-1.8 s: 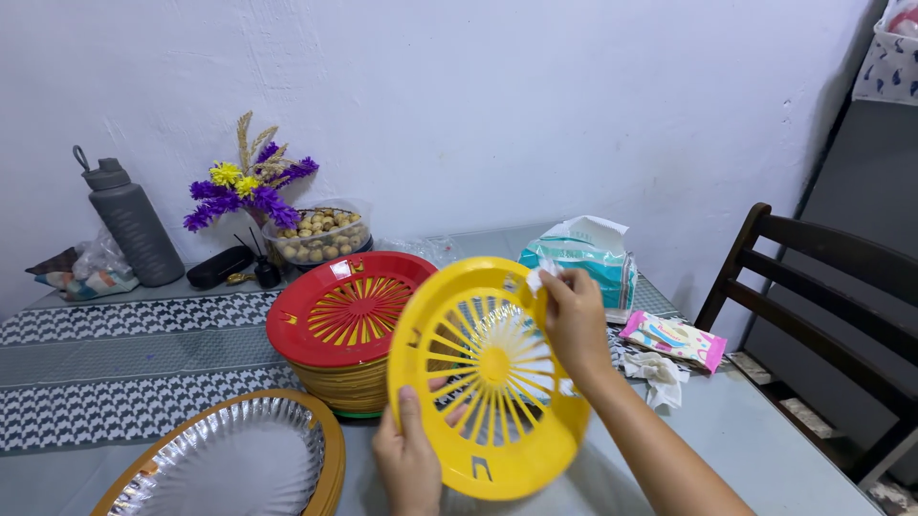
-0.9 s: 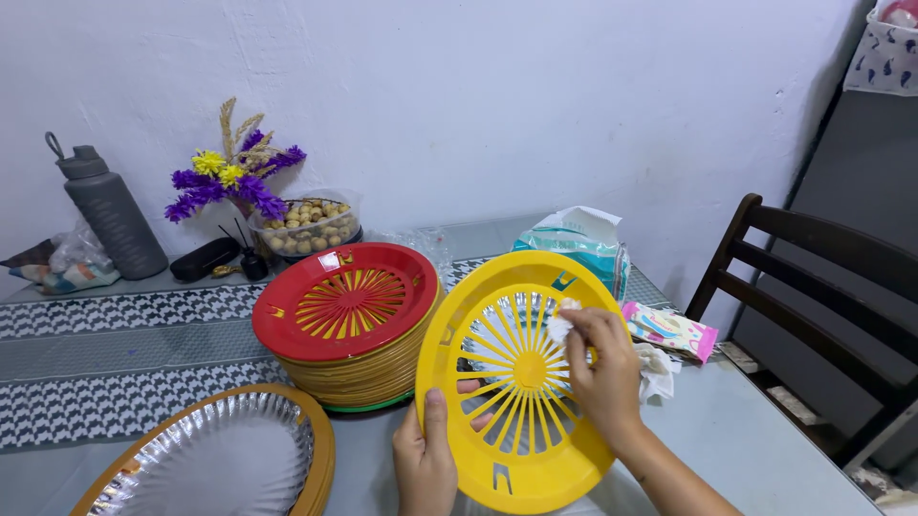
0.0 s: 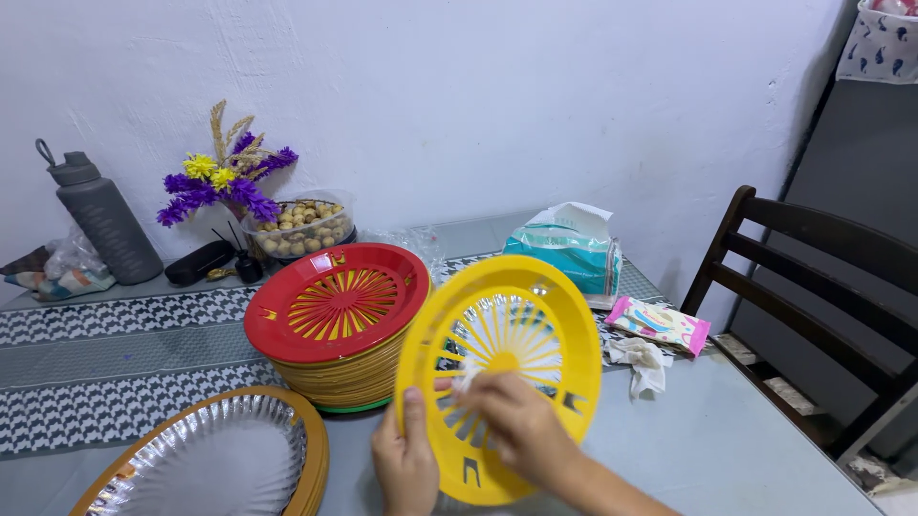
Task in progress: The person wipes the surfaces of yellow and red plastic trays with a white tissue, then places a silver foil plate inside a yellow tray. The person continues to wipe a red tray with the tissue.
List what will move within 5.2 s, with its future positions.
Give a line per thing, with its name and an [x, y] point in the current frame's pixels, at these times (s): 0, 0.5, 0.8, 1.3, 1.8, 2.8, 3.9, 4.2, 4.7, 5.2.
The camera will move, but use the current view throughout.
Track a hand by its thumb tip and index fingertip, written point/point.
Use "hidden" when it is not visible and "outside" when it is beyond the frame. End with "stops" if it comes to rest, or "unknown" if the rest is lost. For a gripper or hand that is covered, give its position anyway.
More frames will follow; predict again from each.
yellow slotted plastic tray: [499, 376] [461, 361] [442, 352] [426, 316] [467, 337] [487, 396] [416, 317] [418, 317] [434, 330] [504, 383]
small white tissue wad: [466, 380] [534, 333] [509, 359] [466, 398] [586, 331] [357, 321] [469, 366] [442, 416] [513, 333] [480, 289]
left hand: [410, 391]/[439, 385] [376, 381]/[402, 374] [353, 388]/[381, 372] [315, 391]/[347, 354] [361, 384]/[392, 357] [367, 393]/[413, 357] [340, 383]/[360, 360] [337, 393]/[366, 370] [333, 384]/[360, 364] [394, 379]/[423, 370]
right hand: [493, 423]/[460, 397] [560, 351]/[535, 328] [536, 376]/[508, 355] [503, 425]/[468, 395] [579, 313]/[569, 302] [469, 306]/[453, 288] [498, 384]/[488, 363] [487, 422]/[463, 398] [552, 336]/[547, 322] [539, 272]/[528, 259]

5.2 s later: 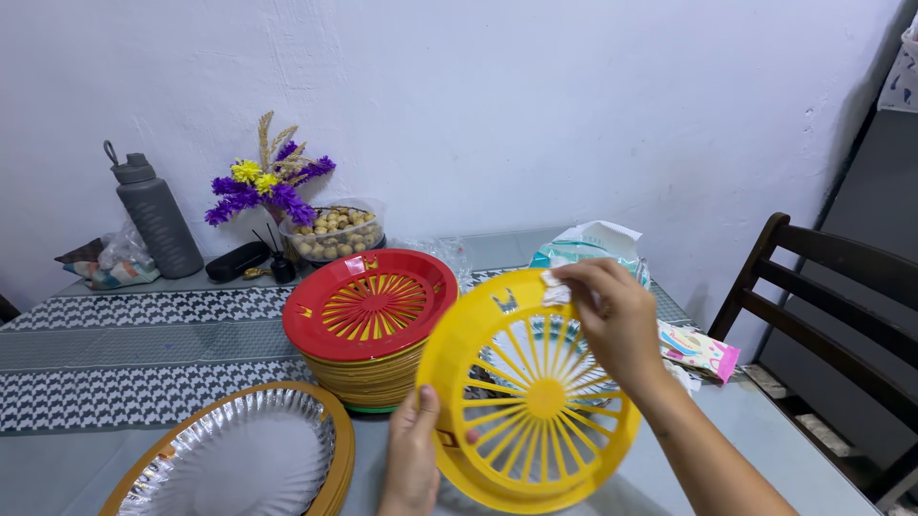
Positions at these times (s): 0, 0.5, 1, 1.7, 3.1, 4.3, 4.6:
yellow slotted plastic tray: [532, 393] [529, 393] [460, 342] [543, 357] [399, 330] [514, 375] [513, 375]
small white tissue wad: [555, 288] [443, 315] [662, 334] [635, 425] stops
silver foil plate: [560, 353] [560, 353] [560, 353] [560, 353] [641, 246] [523, 389] [510, 390]
left hand: [425, 381]/[452, 375] [433, 386]/[463, 383] [417, 385]/[407, 368] [487, 433]/[507, 387] [336, 377]/[346, 361] [433, 388]/[415, 378] [428, 393]/[408, 381]
right hand: [572, 285]/[562, 271] [493, 348]/[465, 325] [675, 347]/[669, 334] [637, 344]/[630, 330] [732, 275]/[725, 291] [614, 356]/[628, 347] [595, 363]/[602, 361]

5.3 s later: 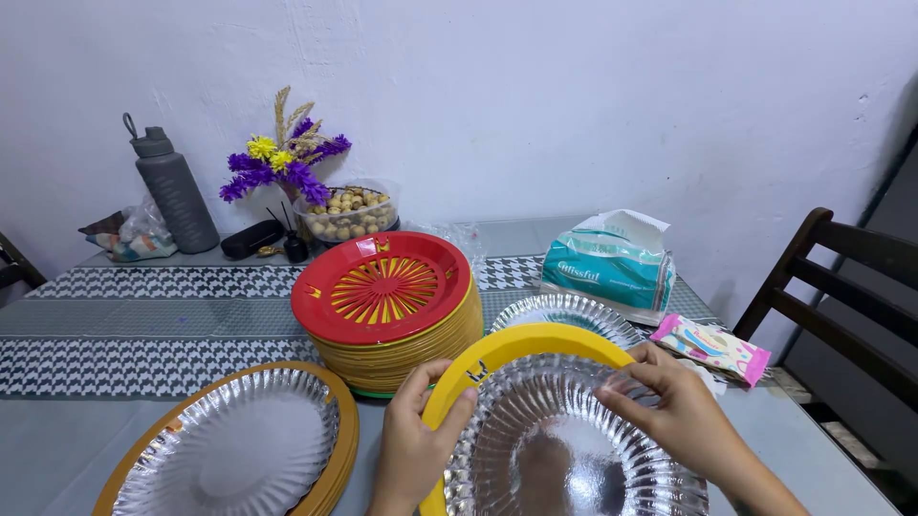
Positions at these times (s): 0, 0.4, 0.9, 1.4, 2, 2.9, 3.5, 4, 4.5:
yellow slotted plastic tray: [552, 437] [554, 452] [555, 456] [545, 386] [558, 467] [581, 441] [570, 415] [618, 454] [615, 444]
silver foil plate: [571, 459] [562, 470] [560, 467] [548, 387] [565, 484] [602, 469] [577, 468] [642, 485] [634, 475]
left hand: [473, 392]/[462, 375] [483, 405]/[464, 390] [490, 420]/[468, 372] [468, 414]/[446, 347] [502, 395]/[493, 385] [494, 358]/[504, 359] [457, 339]/[475, 354] [526, 366]/[525, 377] [522, 362]/[523, 377]
right hand: [593, 393]/[601, 395] [583, 403]/[599, 395] [569, 402]/[579, 384] [635, 346]/[624, 357] [591, 399]/[578, 375] [631, 399]/[619, 374] [592, 456]/[580, 431] [572, 414]/[581, 395] [563, 413]/[573, 393]

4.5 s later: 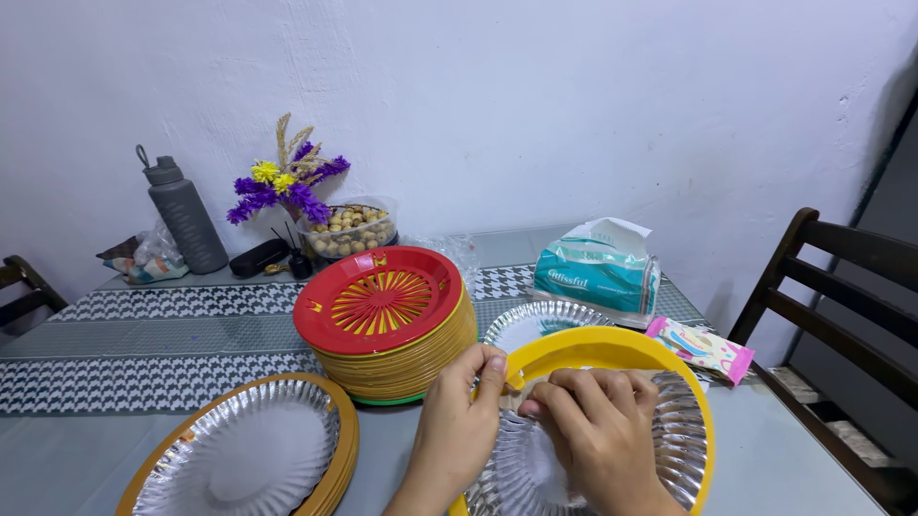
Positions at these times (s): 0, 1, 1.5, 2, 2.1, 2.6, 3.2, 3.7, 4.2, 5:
yellow slotted plastic tray: [581, 434] [566, 432] [575, 456] [572, 475] [569, 474] [579, 490] [586, 484] [595, 470] [590, 471] [548, 457]
silver foil plate: [577, 453] [572, 445] [575, 465] [572, 482] [569, 482] [578, 496] [589, 492] [595, 477] [587, 477] [548, 462]
left hand: [496, 361]/[499, 376] [486, 370]/[490, 381] [479, 378]/[482, 383] [487, 392]/[488, 391] [484, 386]/[483, 392] [492, 410]/[494, 425] [498, 408]/[503, 415] [528, 439]/[506, 403] [519, 420]/[500, 399] [483, 404]/[472, 378]
right hand: [533, 407]/[541, 388] [522, 402]/[524, 388] [505, 427]/[506, 411] [503, 429]/[512, 423] [510, 437]/[507, 425] [512, 451]/[516, 413] [520, 441]/[527, 405] [527, 430]/[537, 414] [541, 394]/[565, 377] [544, 392]/[563, 374]

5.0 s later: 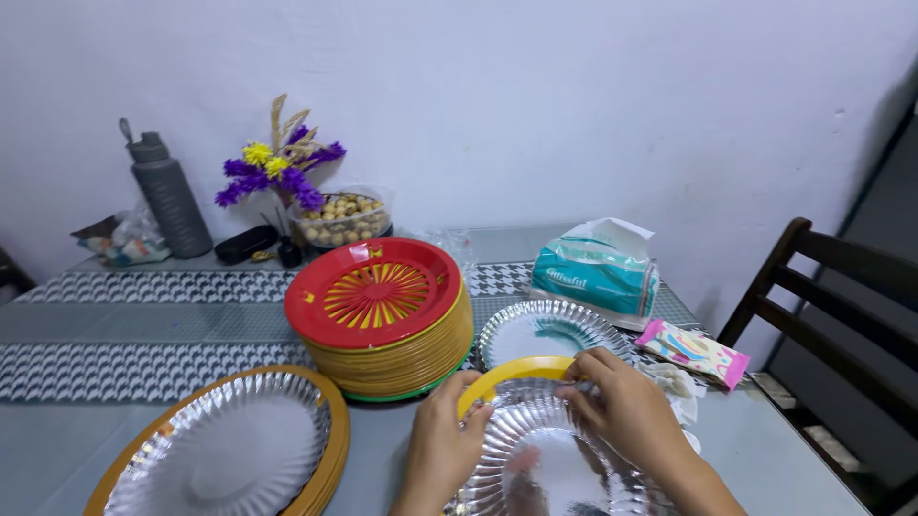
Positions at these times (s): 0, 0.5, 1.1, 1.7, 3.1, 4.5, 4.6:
yellow slotted plastic tray: [556, 462] [552, 416] [562, 451] [556, 472] [564, 473] [581, 481] [578, 482]
silver foil plate: [556, 467] [550, 419] [561, 455] [553, 477] [558, 481] [574, 487] [570, 487]
left hand: [490, 405]/[479, 378] [469, 367]/[459, 369] [488, 398]/[473, 386] [494, 397]/[477, 388] [550, 373]/[531, 381] [536, 414]/[528, 385] [532, 411]/[533, 376]
right hand: [553, 395]/[572, 377] [604, 354]/[624, 354] [581, 372]/[604, 365] [563, 390]/[585, 370] [571, 415]/[565, 393] [557, 403]/[567, 387] [558, 408]/[560, 385]

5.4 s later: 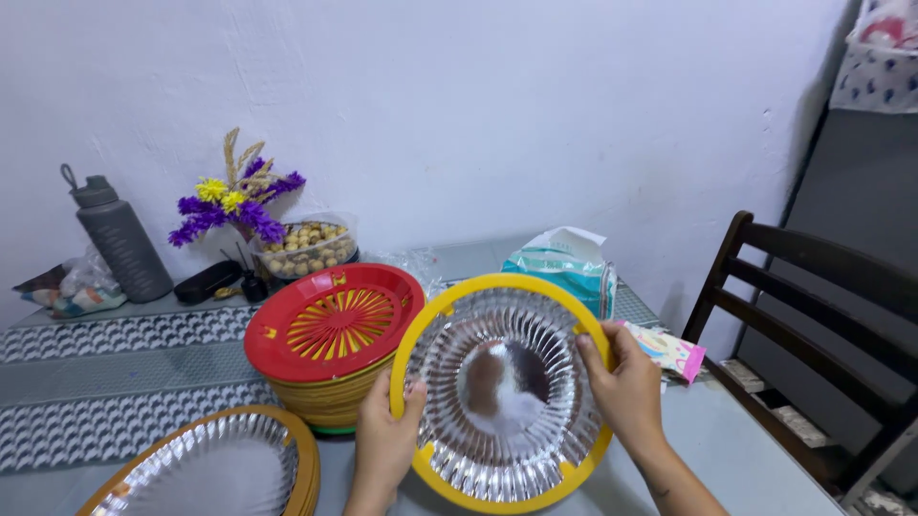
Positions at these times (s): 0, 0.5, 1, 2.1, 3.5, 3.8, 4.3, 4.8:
yellow slotted plastic tray: [503, 393] [496, 433] [501, 459] [511, 479] [504, 447] [511, 392] [413, 397] [208, 513]
silver foil plate: [503, 391] [493, 434] [499, 462] [514, 483] [503, 449] [508, 390] [412, 393] [204, 507]
left hand: [423, 385]/[423, 378] [420, 412]/[406, 389] [420, 407]/[414, 397] [448, 424]/[444, 394] [423, 406]/[415, 396] [433, 408]/[424, 399] [303, 392]/[286, 377] outside
right hand: [581, 340]/[591, 330] [554, 367]/[554, 356] [529, 381]/[553, 380] [520, 384]/[542, 372] [550, 365]/[565, 364] [585, 333]/[593, 348] [572, 347]/[562, 335] [597, 351]/[582, 355]

